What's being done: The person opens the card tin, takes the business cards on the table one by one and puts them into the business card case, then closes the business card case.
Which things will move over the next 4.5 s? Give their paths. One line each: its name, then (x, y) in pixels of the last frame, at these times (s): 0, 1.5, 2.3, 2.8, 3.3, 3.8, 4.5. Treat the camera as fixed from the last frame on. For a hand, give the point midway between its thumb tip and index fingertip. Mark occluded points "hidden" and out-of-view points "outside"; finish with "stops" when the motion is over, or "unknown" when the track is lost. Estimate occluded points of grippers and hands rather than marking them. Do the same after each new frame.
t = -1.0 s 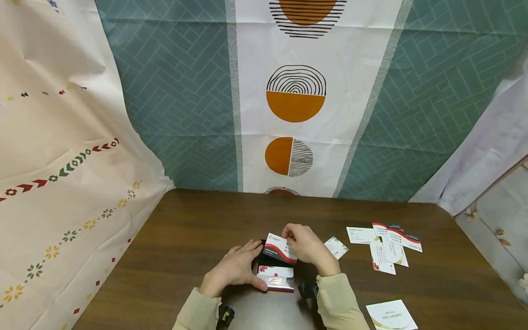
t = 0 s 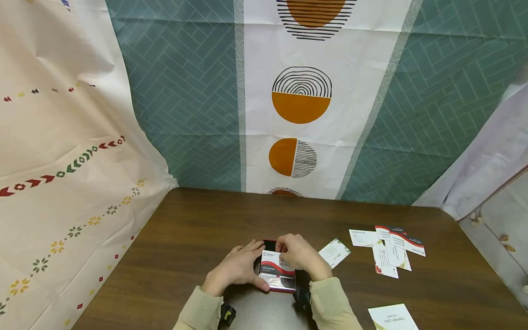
business card with red and black wave: (277, 264) (276, 275) stops
right hand: (278, 256) (276, 272) (286, 266) (316, 271) (358, 296) (387, 320) (390, 320)

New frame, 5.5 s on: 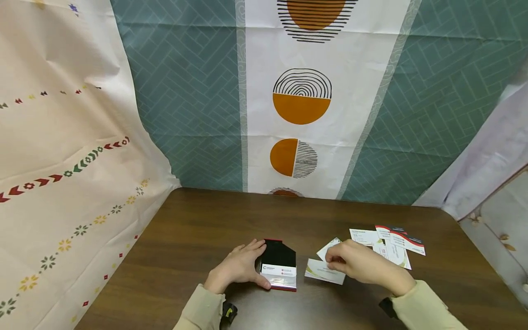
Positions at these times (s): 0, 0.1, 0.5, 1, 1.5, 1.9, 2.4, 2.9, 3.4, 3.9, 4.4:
white business card with gold curve: (325, 271) (313, 264) (287, 247) (277, 250) (282, 253) (279, 261) (278, 266) (278, 271) stops
right hand: (327, 269) (316, 262) (292, 243) (284, 244) (287, 246) (283, 251) (284, 260) (282, 266) (281, 268) (285, 254) (316, 237)

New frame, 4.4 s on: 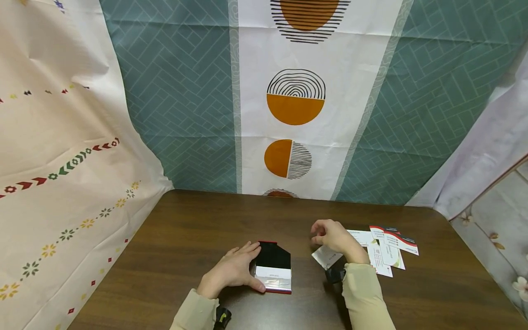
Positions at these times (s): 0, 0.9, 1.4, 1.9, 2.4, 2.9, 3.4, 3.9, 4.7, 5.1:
white business card with text and gold curve: (361, 237) (361, 237) (359, 238) (360, 239) (361, 238) (348, 226) (326, 229) (313, 234) (285, 244) (276, 254)
right hand: (310, 238) (346, 228) (357, 236) (357, 241) (359, 235) (350, 223) (328, 227) (314, 232) (288, 241) (278, 249)

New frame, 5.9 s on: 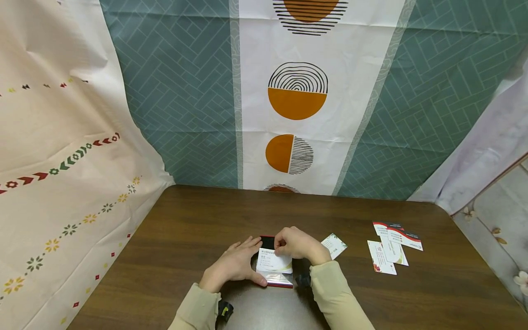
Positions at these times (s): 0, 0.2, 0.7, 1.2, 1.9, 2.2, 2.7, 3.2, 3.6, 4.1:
right hand: (275, 254) (274, 257) (275, 263) (277, 265) (277, 265) (276, 258) (286, 241) (332, 233) (377, 233) (410, 234)

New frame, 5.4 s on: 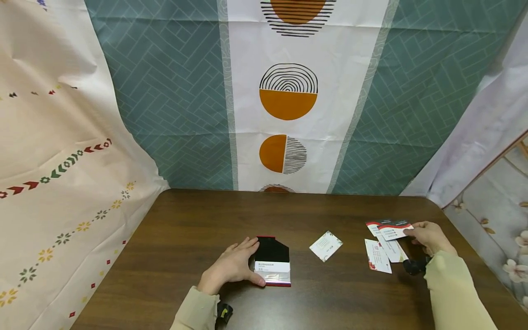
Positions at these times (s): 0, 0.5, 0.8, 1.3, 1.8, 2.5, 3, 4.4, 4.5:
business card with red and black wave: hidden (394, 212) (385, 203) (353, 204) (321, 210) (294, 225) (280, 238) (272, 266) (272, 266)

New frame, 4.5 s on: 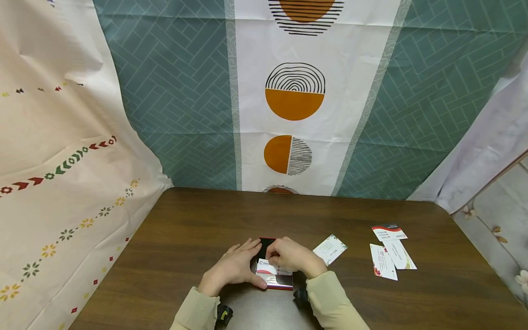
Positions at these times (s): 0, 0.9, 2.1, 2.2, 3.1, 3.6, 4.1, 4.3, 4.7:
right hand: (268, 263) (270, 267) (288, 257) (295, 253) (332, 251) (330, 245) (332, 250) (334, 251) (339, 251)

